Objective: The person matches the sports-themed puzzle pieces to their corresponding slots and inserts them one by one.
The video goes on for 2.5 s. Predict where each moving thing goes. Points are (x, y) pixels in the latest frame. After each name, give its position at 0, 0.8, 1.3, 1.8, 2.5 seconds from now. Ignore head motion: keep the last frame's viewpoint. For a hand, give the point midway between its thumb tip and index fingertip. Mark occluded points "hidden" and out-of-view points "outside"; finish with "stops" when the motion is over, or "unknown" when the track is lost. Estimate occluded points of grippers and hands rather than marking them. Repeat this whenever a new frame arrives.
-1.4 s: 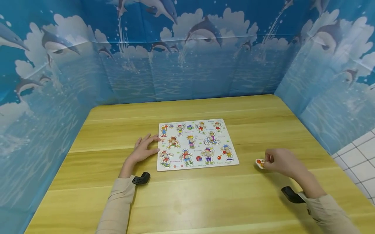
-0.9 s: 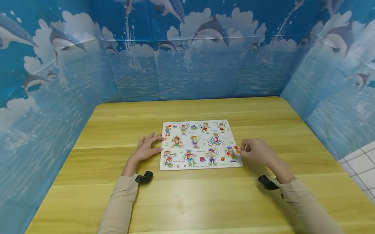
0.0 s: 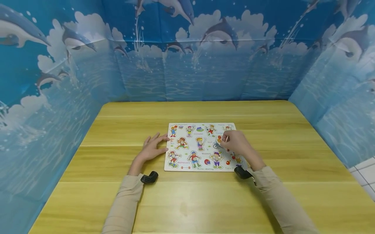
basketball player puzzle piece: (221, 141) (202, 133) (187, 127) (177, 129) (171, 132)
right hand: (229, 144) (207, 134) (193, 127) (183, 127) (176, 130)

